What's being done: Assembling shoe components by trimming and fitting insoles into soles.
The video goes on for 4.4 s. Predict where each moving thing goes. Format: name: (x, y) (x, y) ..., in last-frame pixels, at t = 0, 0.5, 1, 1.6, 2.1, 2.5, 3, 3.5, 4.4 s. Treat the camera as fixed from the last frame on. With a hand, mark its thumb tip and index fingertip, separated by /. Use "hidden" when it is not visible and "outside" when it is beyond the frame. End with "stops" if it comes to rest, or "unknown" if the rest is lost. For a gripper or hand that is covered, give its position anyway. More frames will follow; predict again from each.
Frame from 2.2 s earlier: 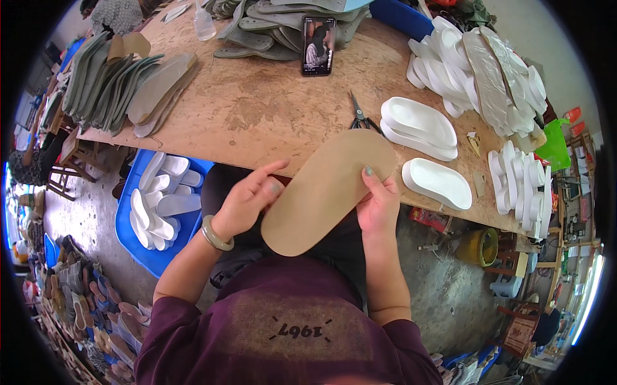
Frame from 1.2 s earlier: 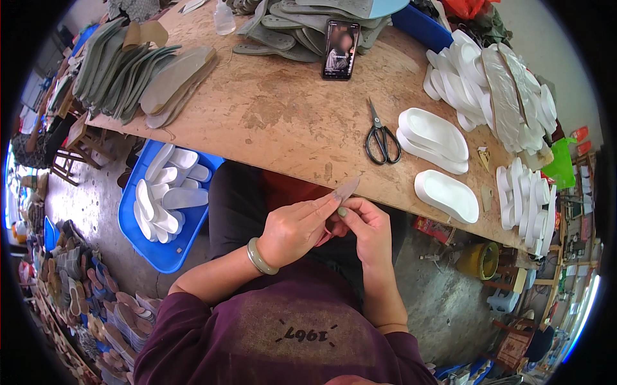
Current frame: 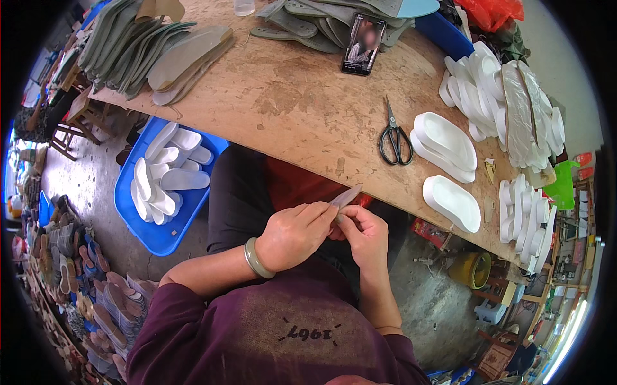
tan insole sheet: (345, 197) (347, 205) (344, 200) (339, 197) (338, 216) (346, 205) (345, 195) stops
tan insole sheet: (345, 197) (347, 205) (339, 197) (338, 195) (327, 200) (344, 201) (343, 193) stops
left hand: (325, 221)/(332, 207) (323, 217)/(328, 212) (317, 193)/(313, 185) (321, 212)/(323, 204) (311, 199)/(307, 181) (328, 234)/(342, 217) (321, 219)/(333, 204) stops
right hand: (337, 215)/(333, 214) (334, 220)/(331, 218) (350, 222)/(345, 218) (331, 215)/(331, 211) (350, 227)/(347, 219) (340, 218)/(342, 212) (335, 214)/(330, 207) stops

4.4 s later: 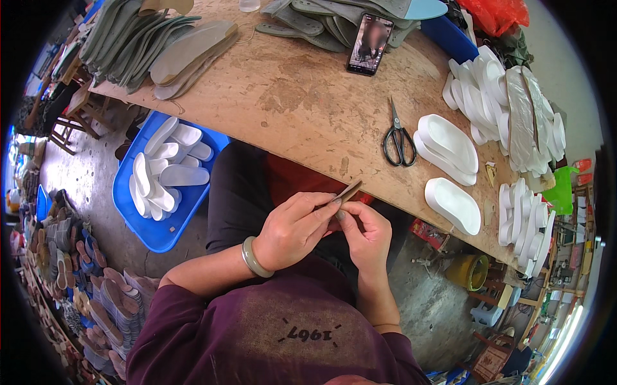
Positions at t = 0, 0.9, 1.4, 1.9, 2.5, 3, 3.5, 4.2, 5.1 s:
tan insole sheet: (347, 193) (344, 192) (345, 191) (343, 195) (345, 196) (341, 204) (339, 198) (340, 185) (343, 180)
tan insole sheet: (346, 191) (343, 190) (344, 189) (342, 193) (344, 194) (341, 201) (338, 195) (340, 182) (339, 172)
left hand: (325, 214)/(337, 203) (321, 213)/(331, 201) (321, 216)/(330, 203) (316, 212)/(327, 203) (319, 215)/(329, 204) (319, 221)/(321, 213) (314, 211)/(319, 205) (323, 197)/(324, 193) (320, 189)/(324, 183)
right hand: (339, 212)/(335, 207) (335, 210)/(329, 207) (336, 209)/(330, 207) (329, 209)/(323, 207) (334, 210)/(327, 209) (330, 221)/(331, 217) (328, 217)/(328, 212) (338, 200)/(337, 194) (340, 192)/(334, 188)

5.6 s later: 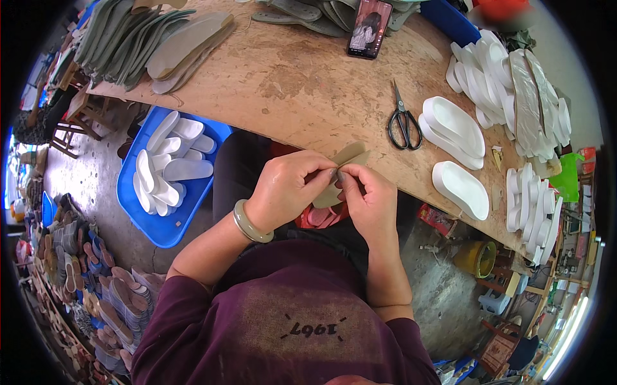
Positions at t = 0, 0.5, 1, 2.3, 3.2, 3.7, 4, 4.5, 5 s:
tan insole sheet: (349, 161) (348, 160) (347, 161) (350, 188) (350, 160) (337, 180) stops
tan insole sheet: (344, 155) (344, 155) (346, 158) (348, 183) (345, 155) (334, 156) (336, 157) (337, 187) (339, 183)
left hand: (325, 173)/(330, 167) (325, 174)/(331, 167) (327, 178)/(332, 170) (330, 199)/(330, 195) (333, 168)/(334, 166) (319, 159)/(319, 159) (323, 167)/(320, 165) (329, 193)/(330, 187) (326, 199)/(326, 193)
right hand: (344, 175)/(341, 171) (344, 176)/(339, 171) (343, 179)/(341, 174) (341, 201)/(340, 198) (343, 180)/(343, 176) (350, 189)/(349, 185) (352, 191)/(351, 188) (343, 201)/(347, 189) (348, 196)/(351, 190)

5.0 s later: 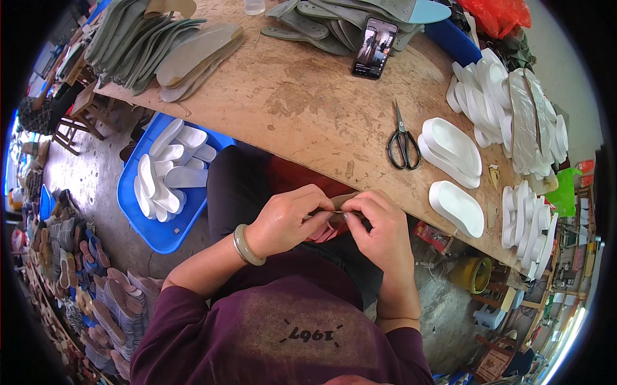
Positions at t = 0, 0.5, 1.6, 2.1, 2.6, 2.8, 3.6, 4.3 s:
tan insole sheet: (339, 203) (339, 204) (340, 197) (327, 208) (313, 129) (327, 140) (353, 157) (353, 157)
tan insole sheet: (339, 201) (339, 204) (339, 181) (329, 170) (208, 91) (169, 92) (296, 113) (317, 88)
glossy film-backed insole sheet: hidden hidden hidden hidden hidden (169, 92) (265, 106) (152, 68)
left hand: (326, 216)/(327, 210) (328, 221)/(326, 215) (324, 201)/(324, 193) (321, 195)/(318, 191) (150, 85)/(158, 81) (114, 88)/(120, 84) (258, 147)/(265, 122) (95, 66)/(98, 54)
right hand: (348, 214)/(350, 208) (344, 220)/(345, 213) (341, 208)/(370, 199) (331, 181)/(338, 187) (367, 142)/(359, 149) (377, 149)/(371, 154) (259, 140)/(271, 122) (360, 90)/(356, 85)

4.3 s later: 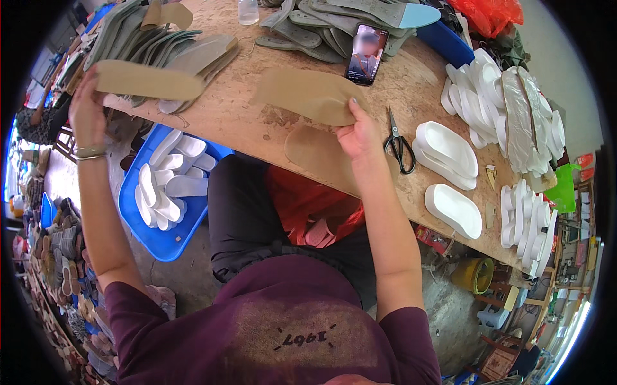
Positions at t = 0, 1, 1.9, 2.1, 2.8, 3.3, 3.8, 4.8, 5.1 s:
tan insole sheet: (328, 157) (342, 169) (342, 172) (345, 171) (337, 169) (337, 169) (337, 169) (292, 175) (292, 169)
tan insole sheet: (310, 96) (335, 117) stops
glossy film-backed insole sheet: (148, 80) (244, 93) stops
white shoe sole: (453, 211) (453, 211) (453, 211) (453, 211) (454, 207) (445, 220) (362, 227) (353, 178) (356, 179)
left hand: (93, 79)/(95, 67) (331, 189)/(336, 172) (332, 196)/(337, 173) (334, 192)/(340, 168) (358, 241)/(373, 224) (409, 230)/(432, 225) (319, 228)/(324, 198) (281, 184)/(277, 167) (281, 183)/(277, 167)
right hand: (352, 96)/(348, 91) (355, 147)/(351, 135) (457, 247)/(455, 243) (467, 265)/(466, 256) (457, 226)/(458, 213) (448, 249)/(455, 236) (423, 239)/(432, 212) (406, 196)/(409, 179) (412, 196)/(410, 180)

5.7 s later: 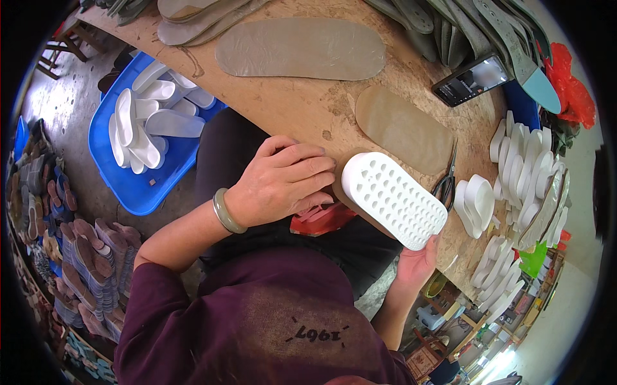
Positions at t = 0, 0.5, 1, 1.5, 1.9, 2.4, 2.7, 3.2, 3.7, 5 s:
tan insole sheet: (339, 183) (337, 187) (344, 195) (344, 195) (406, 233) (401, 226) (401, 229) (406, 226) (405, 226) (403, 197)
white shoe sole: (395, 200) (392, 199) (391, 202) (405, 199) (401, 190) (399, 186) (396, 188) (393, 185) (391, 187) (392, 240)
black-handled scissors: (449, 180) (449, 180) (449, 180) (449, 180) (449, 180) (449, 180) (449, 180) (445, 185) (450, 198) (450, 198)
left hand: (324, 199)/(328, 178) (325, 198)/(329, 177) (345, 207)/(354, 177) (371, 215)/(413, 196) (365, 206)/(407, 188) (365, 204)/(406, 185) (361, 205)/(403, 187) (358, 203)/(398, 182) (355, 205)/(398, 185) (363, 240)/(391, 254)
right hand: (433, 237)/(439, 217) (432, 235)/(439, 215) (424, 233)/(434, 213) (442, 229)/(452, 214) (414, 237)/(421, 235) (400, 232)/(411, 231) (401, 233)/(411, 232) (440, 213)/(439, 204) (415, 223)/(422, 217) (441, 224)/(442, 215)

